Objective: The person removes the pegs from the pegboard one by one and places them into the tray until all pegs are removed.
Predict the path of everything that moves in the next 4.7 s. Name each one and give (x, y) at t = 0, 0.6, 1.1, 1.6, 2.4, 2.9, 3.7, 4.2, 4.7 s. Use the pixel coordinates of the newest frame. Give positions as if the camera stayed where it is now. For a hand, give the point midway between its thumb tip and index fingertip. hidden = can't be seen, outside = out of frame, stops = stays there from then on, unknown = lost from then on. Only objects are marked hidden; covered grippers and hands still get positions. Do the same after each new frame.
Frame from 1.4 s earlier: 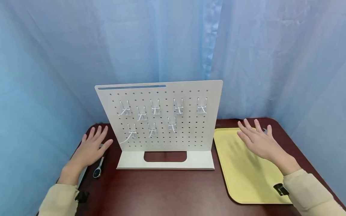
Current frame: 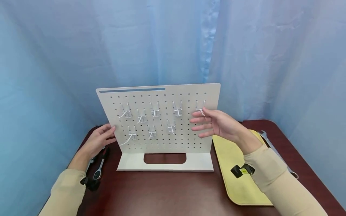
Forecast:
white pegboard hook: (201, 109) (201, 109) (200, 109) (200, 109) (200, 109) (200, 109) (208, 110) (232, 116) (230, 124)
right hand: (199, 112) (198, 111) (198, 112) (198, 113) (199, 112) (198, 112) (205, 114) (228, 121) (227, 127)

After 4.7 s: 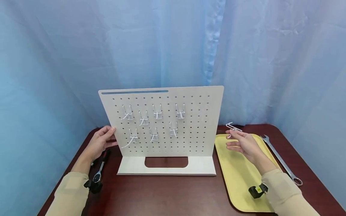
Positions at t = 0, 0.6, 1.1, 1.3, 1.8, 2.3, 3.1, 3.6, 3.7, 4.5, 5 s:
white pegboard hook: (233, 127) (226, 136) (227, 141) (227, 141) (227, 142) (226, 141) (225, 142) (225, 142) (225, 142) hidden hidden
right hand: (230, 131) (226, 140) (227, 143) (226, 144) (226, 145) (227, 144) (232, 137) (225, 121) (217, 123) (184, 121) (180, 117)

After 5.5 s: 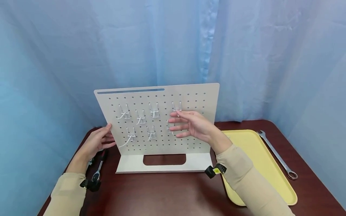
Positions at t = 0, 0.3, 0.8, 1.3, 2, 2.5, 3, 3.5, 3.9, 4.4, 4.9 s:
white pegboard hook: (177, 110) (177, 110) (177, 110) (177, 110) (177, 110) (177, 110) (179, 111) (188, 113) (202, 113) (220, 116) (235, 123)
right hand: (176, 114) (176, 114) (176, 114) (176, 114) (175, 113) (175, 115) (177, 116) (186, 119) (200, 120) (217, 123) (232, 128)

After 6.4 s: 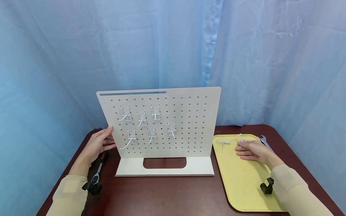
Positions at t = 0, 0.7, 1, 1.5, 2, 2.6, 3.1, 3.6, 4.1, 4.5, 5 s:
right hand: (240, 142) (240, 145) (239, 146) (239, 147) (239, 146) (239, 145) (238, 136) (224, 127) (206, 125) (194, 122) (172, 119)

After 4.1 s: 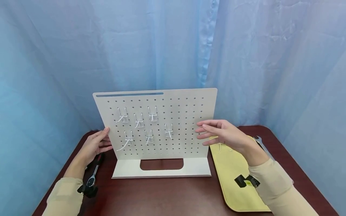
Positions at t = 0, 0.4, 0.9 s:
right hand: (202, 126) (191, 123) (169, 120)

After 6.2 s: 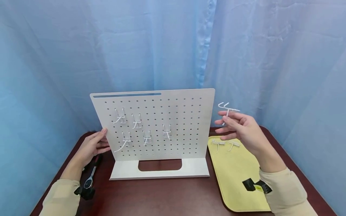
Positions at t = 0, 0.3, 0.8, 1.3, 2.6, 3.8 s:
white pegboard hook: (228, 109) (241, 114) (247, 130) (244, 135) (244, 142) hidden
right hand: (222, 117) (235, 120) (243, 134) (241, 138) (242, 143) (232, 133)

